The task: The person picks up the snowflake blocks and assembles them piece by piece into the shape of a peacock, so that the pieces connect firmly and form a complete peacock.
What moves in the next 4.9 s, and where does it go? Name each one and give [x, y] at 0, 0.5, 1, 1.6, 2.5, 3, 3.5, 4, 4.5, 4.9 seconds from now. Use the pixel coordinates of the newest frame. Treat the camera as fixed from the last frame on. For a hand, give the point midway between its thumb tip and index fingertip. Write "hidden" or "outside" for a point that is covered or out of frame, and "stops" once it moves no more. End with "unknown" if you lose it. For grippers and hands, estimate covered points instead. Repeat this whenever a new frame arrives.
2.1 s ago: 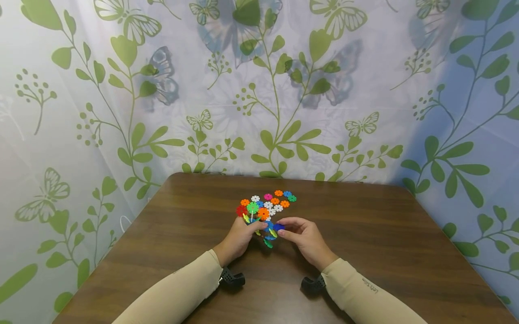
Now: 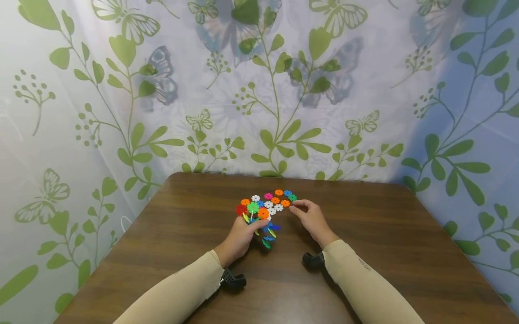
green snowflake block: [292, 197] [292, 197] [290, 208] [290, 219] [281, 225] [279, 229] [279, 229] [279, 230] [278, 226] [276, 220]
left hand: [270, 216] [270, 215] [270, 216] [271, 217] [272, 219] [275, 221] [276, 222] [276, 225] [275, 219] [269, 213]
right hand: [295, 206] [296, 199] [294, 208] [290, 220] [284, 226] [282, 228] [282, 229] [282, 229] [281, 225] [290, 214]

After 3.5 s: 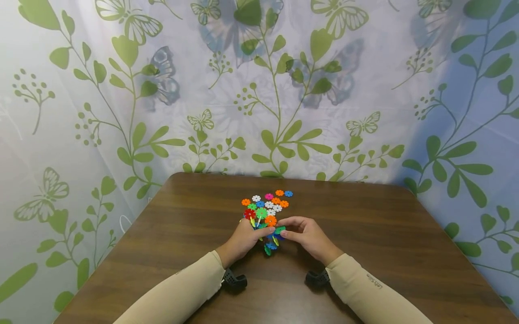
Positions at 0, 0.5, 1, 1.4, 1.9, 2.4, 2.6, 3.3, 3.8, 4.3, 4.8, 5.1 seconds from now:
green snowflake block: [280, 229] [280, 231] [279, 227] [277, 221] [276, 219] [277, 218] [277, 219] [277, 220] [276, 220] [275, 219] [274, 228] [275, 231]
orange snowflake block: [284, 204] [284, 204] [284, 204] [284, 204] [284, 204] [284, 204] [284, 203] [284, 212] [284, 222] [285, 220] [282, 223] [280, 227]
left hand: [277, 222] [277, 225] [276, 220] [270, 213] [268, 212] [268, 211] [268, 211] [268, 212] [268, 212] [269, 211] [271, 216] [272, 219]
right hand: [283, 229] [283, 230] [282, 225] [291, 214] [292, 209] [292, 203] [289, 203] [285, 212] [285, 223] [287, 222] [285, 223] [284, 226]

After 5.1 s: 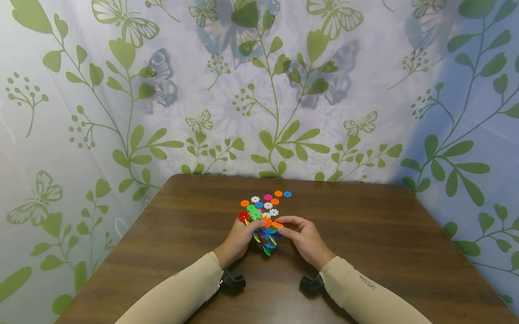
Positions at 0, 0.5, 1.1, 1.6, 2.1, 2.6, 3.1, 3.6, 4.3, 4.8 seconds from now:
light blue snowflake block: [287, 194] [287, 194] [287, 194] [287, 194] [287, 194] [287, 194] [289, 199] [293, 210] [290, 215] [281, 210]
right hand: [282, 225] [280, 224] [279, 223] [283, 215] [293, 203] [289, 194] [289, 200] [292, 211] [291, 215] [285, 211]

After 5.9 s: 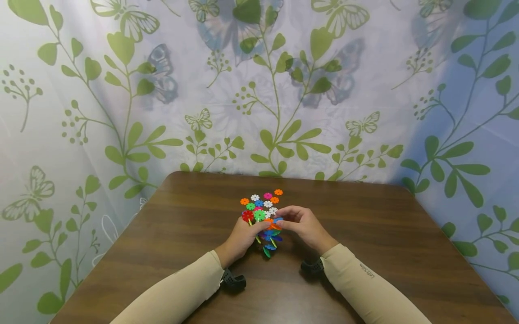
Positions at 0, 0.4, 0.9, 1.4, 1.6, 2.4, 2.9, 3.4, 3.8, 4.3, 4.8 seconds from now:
orange snowflake block: [278, 192] [278, 192] [278, 192] [278, 192] [278, 192] [278, 192] [279, 192] [285, 202] [291, 212] [287, 213] [280, 212]
right hand: [281, 219] [279, 221] [278, 222] [277, 221] [282, 212] [291, 200] [282, 195] [284, 203] [289, 215] [287, 212] [282, 213]

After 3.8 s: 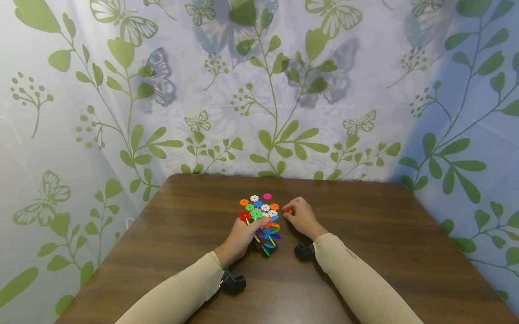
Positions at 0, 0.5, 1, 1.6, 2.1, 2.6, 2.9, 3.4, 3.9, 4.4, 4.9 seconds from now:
multicolored snowflake block assembly: [262, 229] [261, 228] [263, 228] [264, 229] [263, 229] [262, 228] [262, 226] [257, 219] stops
dark blue snowflake block: [277, 237] [276, 236] [278, 236] [279, 237] [278, 237] [277, 238] [276, 236] [273, 226] hidden hidden hidden
orange snowflake block: [289, 212] [285, 212] [277, 211] [273, 215] [276, 214] [272, 214] [271, 213] [263, 204] [258, 198] stops
white snowflake block: [272, 213] [272, 213] [272, 213] [272, 213] [272, 213] [272, 213] [272, 213] [272, 213] [272, 213] [279, 216] [288, 220]
left hand: [270, 215] [271, 215] [272, 218] [274, 220] [275, 219] [273, 221] [272, 220] [267, 211] [258, 206] stops
right hand: [287, 214] [285, 211] [280, 212] [275, 215] [277, 214] [275, 215] [274, 214] [281, 202] [278, 220] [283, 222] [290, 222]

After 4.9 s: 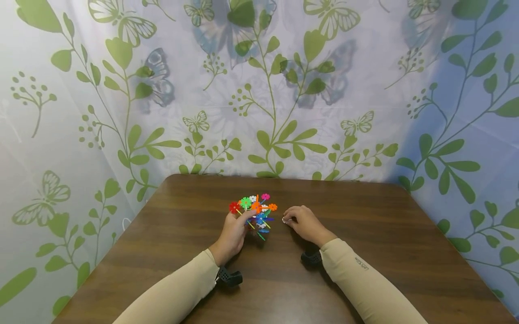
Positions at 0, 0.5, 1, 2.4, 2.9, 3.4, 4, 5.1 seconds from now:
multicolored snowflake block assembly: [253, 216] [255, 218] [257, 219] [260, 228] [260, 228] [260, 228] [261, 228] [259, 222]
white snowflake block: [286, 220] [288, 221] [282, 215] [268, 211] [268, 211] [266, 212] [266, 214] [262, 206]
left hand: [257, 208] [258, 208] [260, 209] [263, 213] [264, 213] [264, 214] [267, 214] [259, 208]
right hand: [288, 222] [289, 224] [285, 217] [274, 212] [274, 212] [273, 212] [272, 214] [279, 211]

